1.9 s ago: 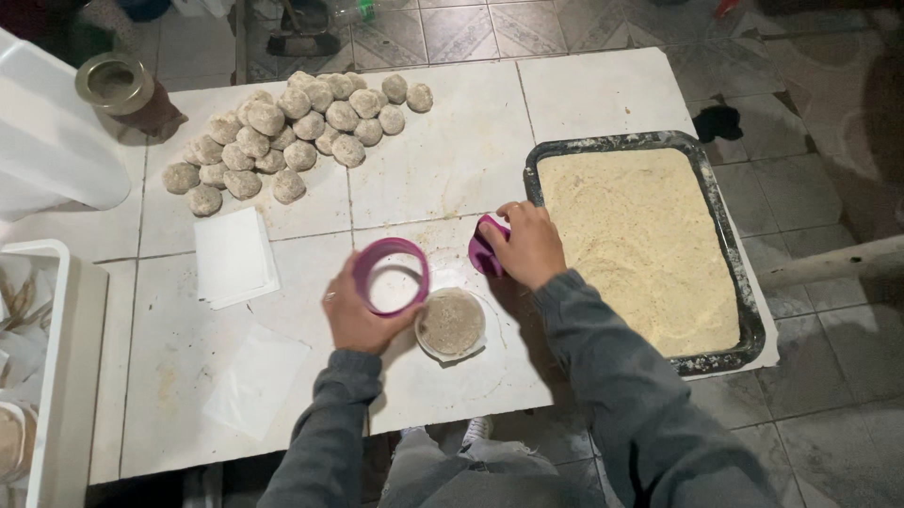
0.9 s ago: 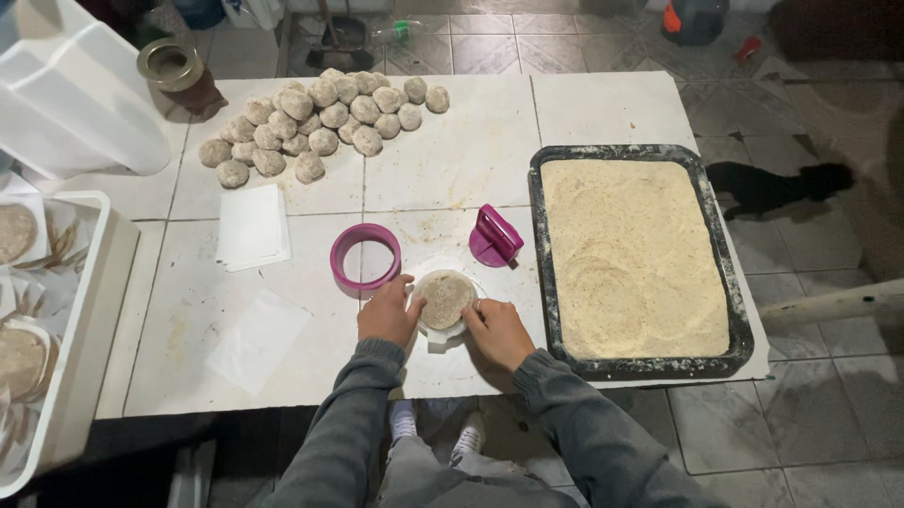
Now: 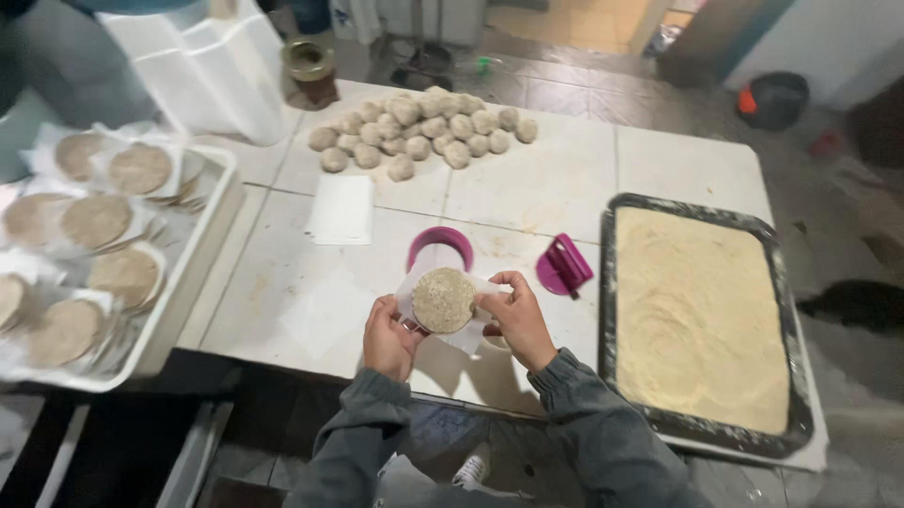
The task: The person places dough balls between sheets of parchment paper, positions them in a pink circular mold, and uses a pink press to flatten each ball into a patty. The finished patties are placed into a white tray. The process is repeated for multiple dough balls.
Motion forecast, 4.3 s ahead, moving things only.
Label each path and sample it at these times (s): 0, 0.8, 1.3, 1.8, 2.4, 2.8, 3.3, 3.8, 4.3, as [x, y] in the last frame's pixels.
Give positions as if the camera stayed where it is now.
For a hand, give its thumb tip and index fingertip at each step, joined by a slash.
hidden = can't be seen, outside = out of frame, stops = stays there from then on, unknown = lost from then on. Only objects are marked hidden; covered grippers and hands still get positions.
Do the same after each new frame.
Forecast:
flat patty on parchment: [444, 299] [25, 314] [138, 272] [122, 274] stops
square parchment sheet: [314, 306] [314, 306] [314, 306] [314, 306] [314, 306] [377, 318] [509, 350] [516, 321] [479, 348]
left hand: [393, 301]/[399, 301] outside outside/[15, 269] [124, 287]/[118, 258] [226, 317]/[222, 322] [337, 325]/[326, 332] [474, 354]/[477, 337] [481, 323]/[475, 315] [442, 341]/[439, 344]
right hand: [475, 298]/[490, 286] [12, 308]/[38, 276] [112, 260]/[140, 249] [153, 232]/[162, 235] [353, 324]/[371, 337] [493, 392]/[490, 386] [542, 352]/[543, 359] [548, 324]/[557, 322] [521, 342]/[521, 349]

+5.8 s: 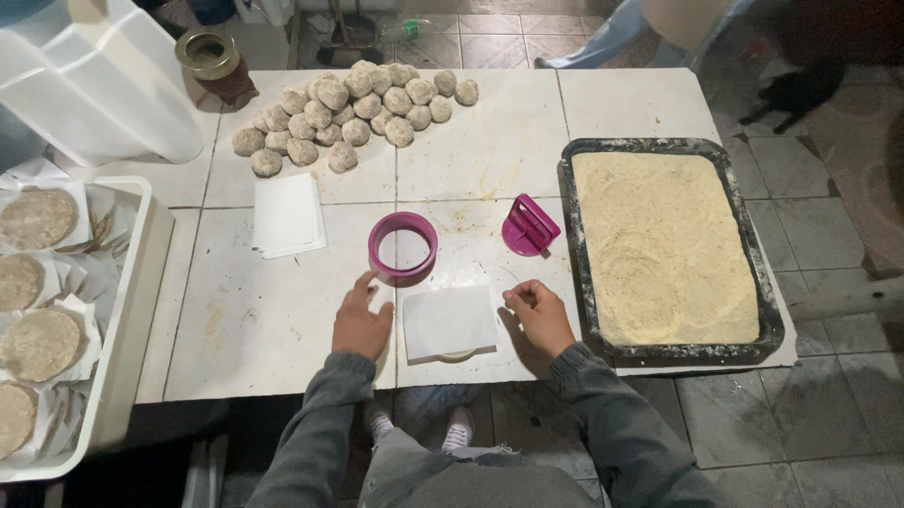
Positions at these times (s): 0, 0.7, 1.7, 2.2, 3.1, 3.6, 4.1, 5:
pink ring mold: [404, 247] [454, 314] [453, 322] [433, 306] [433, 306] [447, 304] [478, 313] [491, 316]
pink press with handle: [530, 227] [530, 227] [530, 227] [530, 227] [530, 227] [530, 227] [519, 226] [612, 267]
dough portion: [342, 158] [342, 158] [342, 158] [342, 158] [371, 163] [447, 304] [486, 318] [486, 318]
left hand: [388, 305]/[376, 274] [439, 353]/[435, 340] [444, 352]/[436, 343] [411, 345]/[393, 291] [391, 333]/[380, 286] [457, 341]/[433, 267] [492, 350]/[457, 279] [508, 351]/[472, 282]
right hand: [507, 295]/[512, 299] [488, 306]/[487, 292] [481, 309]/[483, 302] [409, 238]/[420, 232] [360, 178]/[374, 152] [451, 321]/[442, 295] [503, 240]/[515, 200] [628, 262]/[624, 234]

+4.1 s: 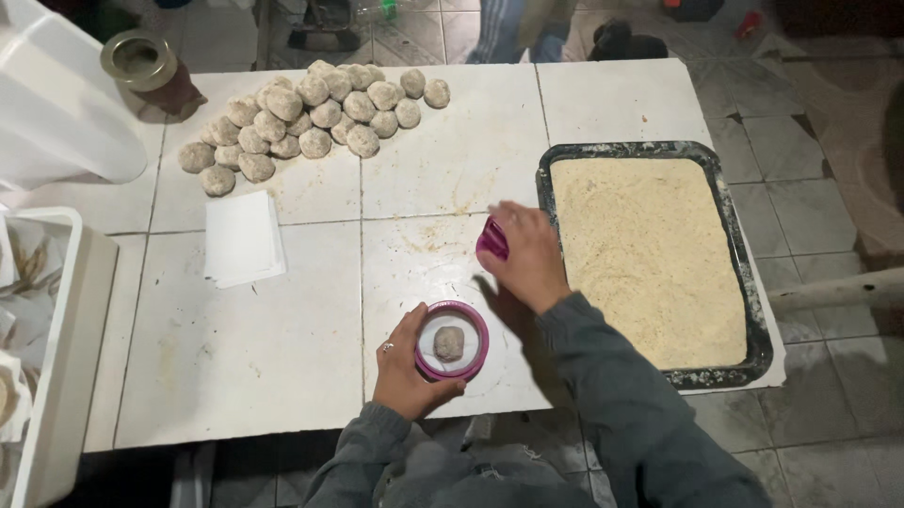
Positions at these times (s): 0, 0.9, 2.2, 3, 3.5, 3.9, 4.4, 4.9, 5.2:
pink ring mold: [451, 341] [464, 343] [455, 345] [460, 346] [463, 344] [468, 347] [453, 346] stops
pink press with handle: [494, 241] [600, 280] [456, 349] [468, 345] [530, 302] [621, 322] [450, 345] [457, 350] [457, 348]
left hand: [463, 386]/[426, 307] [481, 385]/[443, 309] [462, 390]/[446, 313] [465, 391]/[445, 314] [478, 391]/[431, 327] [476, 387]/[463, 312] [479, 386]/[428, 302] stops
right hand: [475, 263]/[487, 218] [610, 281]/[607, 249] [464, 345]/[443, 321] [466, 349]/[455, 324] [528, 313]/[533, 279] [622, 324]/[627, 299] [459, 343]/[445, 314] [454, 343]/[443, 329] [450, 349]/[436, 317]

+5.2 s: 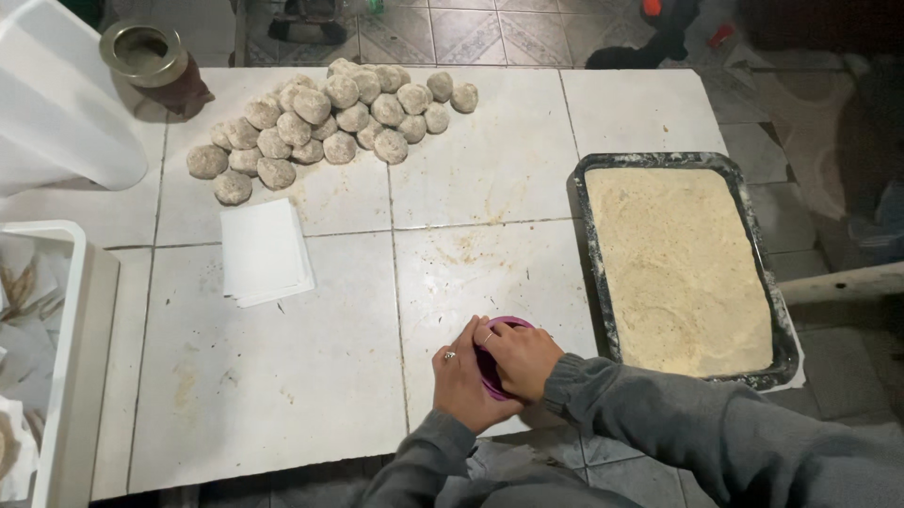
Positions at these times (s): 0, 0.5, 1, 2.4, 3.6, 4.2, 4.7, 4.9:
pink ring mold: [503, 358] [500, 352] [499, 355] [505, 341] [504, 343] [509, 337] [390, 327] [383, 339]
pink press with handle: [499, 361] [498, 357] [500, 357] hidden [575, 279] [554, 296] [566, 300] [566, 300]
left hand: [527, 404]/[478, 317] [529, 399]/[478, 331] [525, 397]/[496, 319] [532, 376]/[495, 308] [525, 390]/[490, 302] [533, 383]/[506, 300] [453, 345]/[391, 300] [478, 348]/[451, 345]
right hand: [496, 364]/[479, 330] [476, 332]/[495, 359] [470, 332]/[497, 355] [482, 316]/[500, 347] [579, 247]/[592, 284] [551, 278]/[561, 288] [531, 339]/[543, 332] [531, 340]/[540, 344]

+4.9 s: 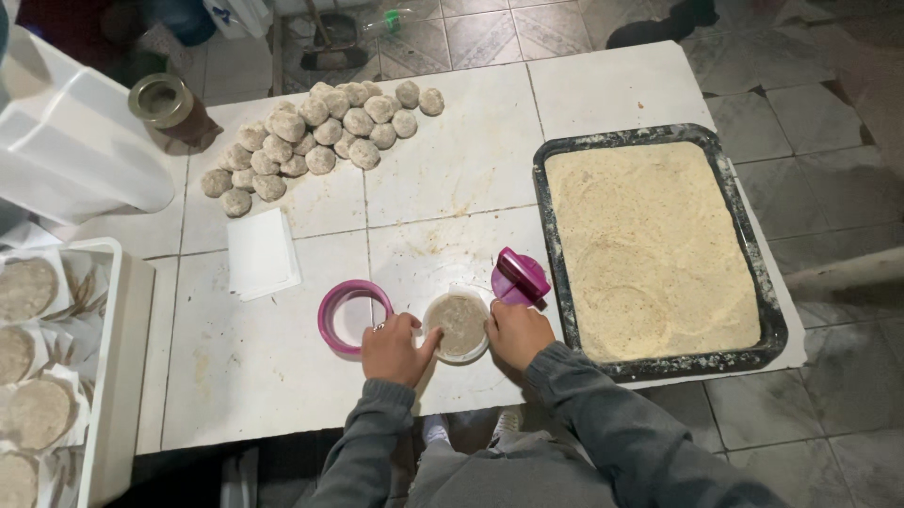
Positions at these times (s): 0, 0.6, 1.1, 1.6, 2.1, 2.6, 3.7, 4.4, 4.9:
dough portion: [456, 325] [454, 318] [392, 349] [75, 493] outside outside outside stops
square parchment sheet: [456, 329] [455, 321] [397, 348] [100, 482] outside outside outside stops
left hand: [440, 333]/[417, 331] [416, 307]/[417, 316] [346, 348]/[354, 332] outside/[65, 478] outside outside [105, 358]/[182, 330] [300, 285]/[286, 270] [288, 331]/[275, 312]
right hand: [488, 323]/[500, 327] [493, 319]/[499, 323] [444, 310]/[439, 318] [134, 419]/[147, 399] [3, 426]/[27, 405] [34, 281]/[52, 288] [138, 440]/[131, 386] [451, 383]/[451, 390] [274, 453]/[256, 446]

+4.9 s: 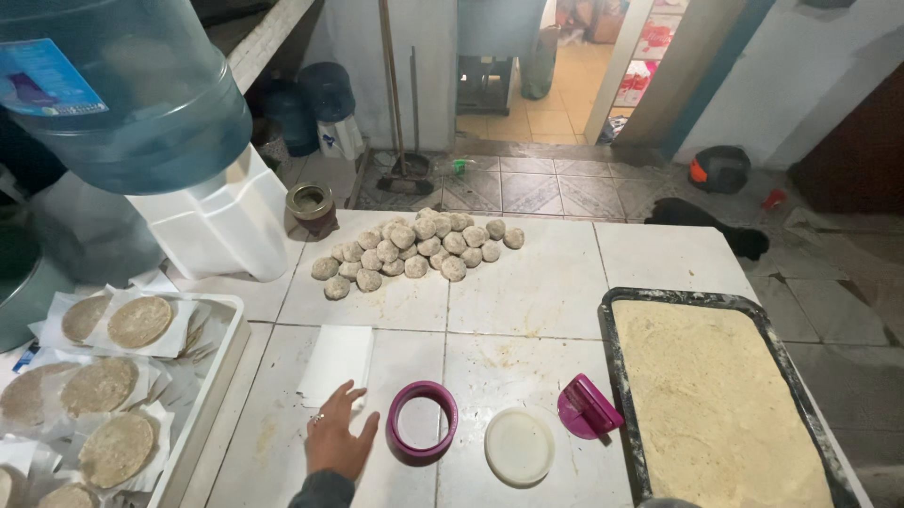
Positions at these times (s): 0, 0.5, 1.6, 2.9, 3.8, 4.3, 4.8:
square parchment sheet: hidden hidden [337, 372] [411, 444] [327, 381] [288, 375] [288, 375]
square parchment sheet: hidden hidden hidden [422, 442] [455, 393] [393, 413] [307, 470]
square parchment sheet: hidden hidden hidden [429, 441] [463, 391] [404, 417] [515, 426]
left hand: [375, 414]/[364, 393] [349, 465]/[346, 451] [294, 471]/[300, 464] [405, 455]/[388, 436] [305, 384]/[306, 388] [384, 407]/[384, 419] [298, 453]/[294, 434]
right hand: [496, 501]/[479, 492] outside [348, 404]/[349, 403] [462, 461]/[473, 467] [469, 406]/[495, 421] [380, 450]/[421, 452] [532, 442]/[554, 468]

